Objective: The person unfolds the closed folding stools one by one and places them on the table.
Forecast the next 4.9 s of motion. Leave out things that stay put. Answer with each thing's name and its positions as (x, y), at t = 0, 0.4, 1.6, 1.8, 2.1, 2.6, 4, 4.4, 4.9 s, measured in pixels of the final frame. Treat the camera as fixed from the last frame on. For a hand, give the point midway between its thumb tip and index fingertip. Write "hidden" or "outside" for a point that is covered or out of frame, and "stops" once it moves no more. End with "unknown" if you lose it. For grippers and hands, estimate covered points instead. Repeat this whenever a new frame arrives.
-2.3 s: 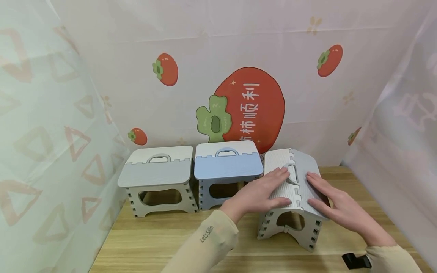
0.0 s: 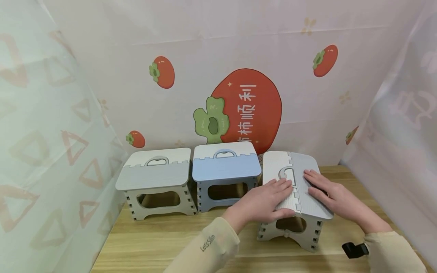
grey and white folding stool: (293, 195) (294, 194) (301, 196) (304, 195) (306, 194) (310, 194) (314, 190) (311, 187) (306, 181)
left hand: (292, 202) (305, 219) (313, 227) (312, 224) (309, 220) (305, 214) (295, 199) (289, 192) (282, 185)
right hand: (303, 183) (304, 177) (319, 178) (325, 180) (328, 183) (332, 187) (333, 195) (326, 193) (317, 186)

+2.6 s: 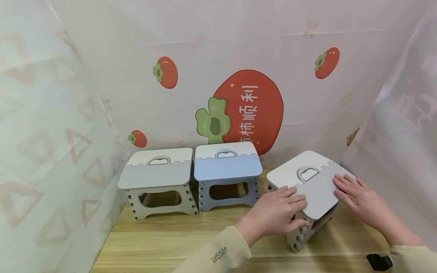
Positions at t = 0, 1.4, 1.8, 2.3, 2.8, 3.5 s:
grey and white folding stool: (311, 194) (315, 191) (312, 188) (307, 182) (302, 177) (297, 171)
left hand: (306, 214) (296, 199) (290, 192) (283, 185) (279, 184) (276, 186)
right hand: (333, 188) (333, 195) (327, 193) (318, 187) (312, 181) (308, 174)

